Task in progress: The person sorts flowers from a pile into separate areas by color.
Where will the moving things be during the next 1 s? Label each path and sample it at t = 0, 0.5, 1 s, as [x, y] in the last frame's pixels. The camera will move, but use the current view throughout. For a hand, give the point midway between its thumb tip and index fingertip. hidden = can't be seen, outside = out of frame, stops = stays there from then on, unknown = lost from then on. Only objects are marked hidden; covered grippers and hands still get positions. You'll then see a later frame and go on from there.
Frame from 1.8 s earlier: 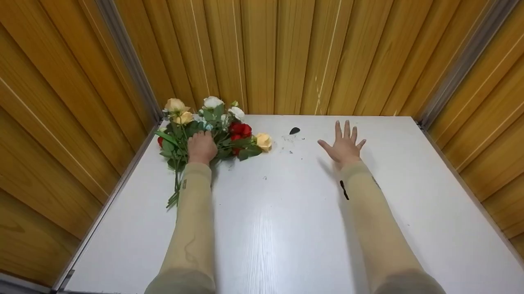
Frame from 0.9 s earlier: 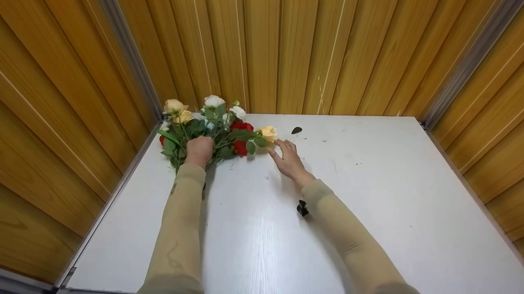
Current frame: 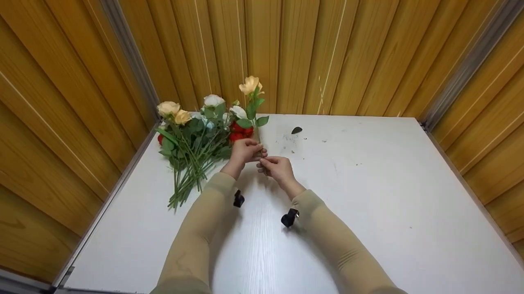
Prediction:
peach rose with broad leaves: [255, 119] [265, 118] [305, 123]
left hand: [268, 148] [275, 151] [223, 144]
right hand: [264, 163] [274, 166] [317, 167]

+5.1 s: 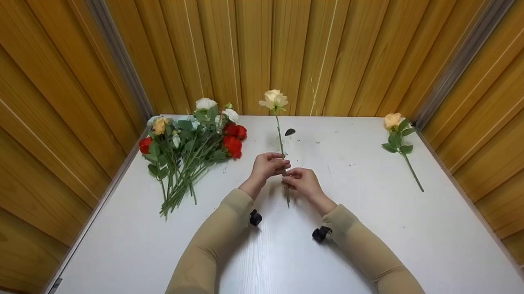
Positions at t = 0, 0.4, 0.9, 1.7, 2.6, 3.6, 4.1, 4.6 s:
pale peach rose with bare stem: [281, 145] [316, 132] [373, 129] [420, 137] [411, 150] stops
peach rose with narrow foliage: [168, 154] [168, 154] [168, 154] [168, 154] [167, 154] [188, 140] [234, 135] [267, 148]
left hand: [289, 161] [253, 157] [195, 152] [179, 167] [178, 162] [193, 145] [242, 149] [276, 163]
right hand: [288, 180] [326, 170] [376, 163] [426, 167] [426, 179] [418, 157] [327, 159] [278, 191]

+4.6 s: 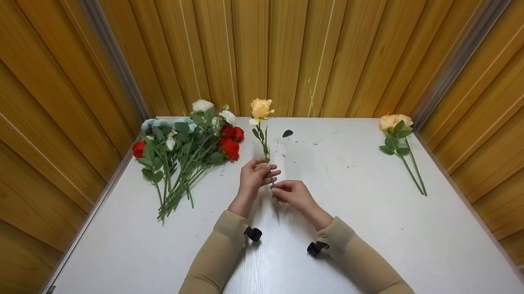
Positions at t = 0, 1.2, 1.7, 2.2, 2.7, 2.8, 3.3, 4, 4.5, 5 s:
peach rose with narrow foliage: [265, 150] [357, 120] [402, 131] [406, 148] stops
single white rose: [197, 139] [197, 139] [197, 139] [197, 139] [200, 144] [200, 144] [201, 143] [231, 136] [261, 142] [279, 138]
left hand: [274, 165] [198, 152] [189, 156] [192, 157] [205, 153] [205, 154] [207, 152] [242, 151] [273, 161] [267, 160]
right hand: [276, 193] [364, 158] [408, 167] [421, 181] [421, 180] [420, 175] [385, 161] [308, 167] [276, 186] [290, 181]

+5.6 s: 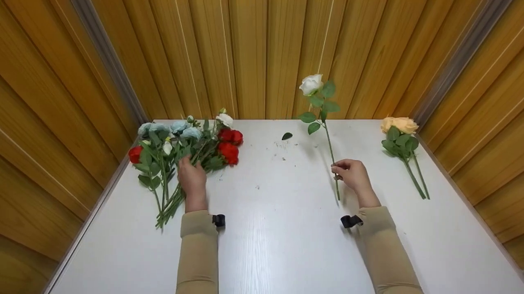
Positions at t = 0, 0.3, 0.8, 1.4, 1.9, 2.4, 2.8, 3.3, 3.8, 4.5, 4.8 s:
single white rose: [327, 131] [341, 135] [362, 144] [367, 151] stops
white flower spray with green bud: [209, 144] [209, 144] [209, 144] [209, 146] [207, 139] [203, 135] [200, 129] [224, 125] [269, 136] [280, 140] [300, 132]
left hand: [201, 161] [197, 168] [201, 172] [205, 183] [209, 172] [209, 163] [212, 157] [236, 155] [276, 168] [278, 171] [249, 167]
right hand: [338, 170] [353, 170] [372, 179] [380, 181] [381, 182] [379, 178] [378, 174] [341, 163] [284, 188] [291, 187] [310, 177]

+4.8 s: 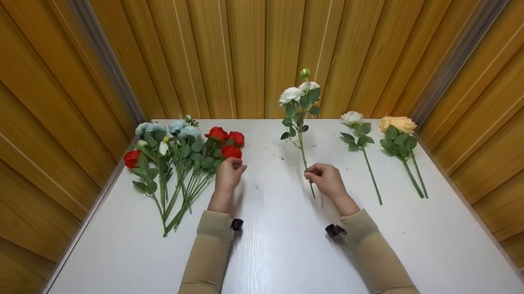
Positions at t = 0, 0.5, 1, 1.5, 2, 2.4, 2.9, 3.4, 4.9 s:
white flower spray with green bud: [300, 131] [343, 132] [362, 142] [357, 147] stops
red rose: [215, 158] [215, 158] [215, 158] [215, 158] [216, 157] [219, 153] [215, 148] [235, 146] [311, 151]
left hand: [248, 167] [215, 176] [213, 185] [210, 183] [214, 184] [221, 181] [219, 166] [242, 157] [223, 188]
right hand: [310, 177] [352, 169] [371, 178] [370, 182] [369, 182] [370, 181] [367, 170] [314, 173] [321, 184]

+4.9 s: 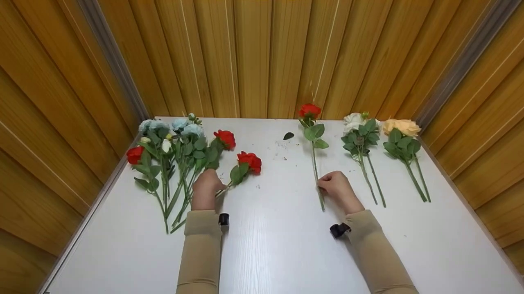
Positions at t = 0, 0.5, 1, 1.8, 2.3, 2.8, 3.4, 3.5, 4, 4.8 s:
large red rose: [227, 187] [228, 186] [229, 183] [250, 163] [266, 164] [276, 155] [316, 147] [323, 150] [330, 160] [330, 162]
red rose: [206, 166] [206, 166] [206, 166] [206, 166] [206, 166] [206, 166] [206, 166] [206, 166] [208, 165] [216, 161]
left hand: [225, 187] [221, 192] [222, 193] [258, 166] [272, 164] [259, 163] [214, 168] [213, 171] [210, 181] [220, 177]
right hand: [322, 186] [329, 185] [329, 187] [307, 185] [276, 202] [286, 192] [322, 177] [327, 177] [335, 185] [336, 186]

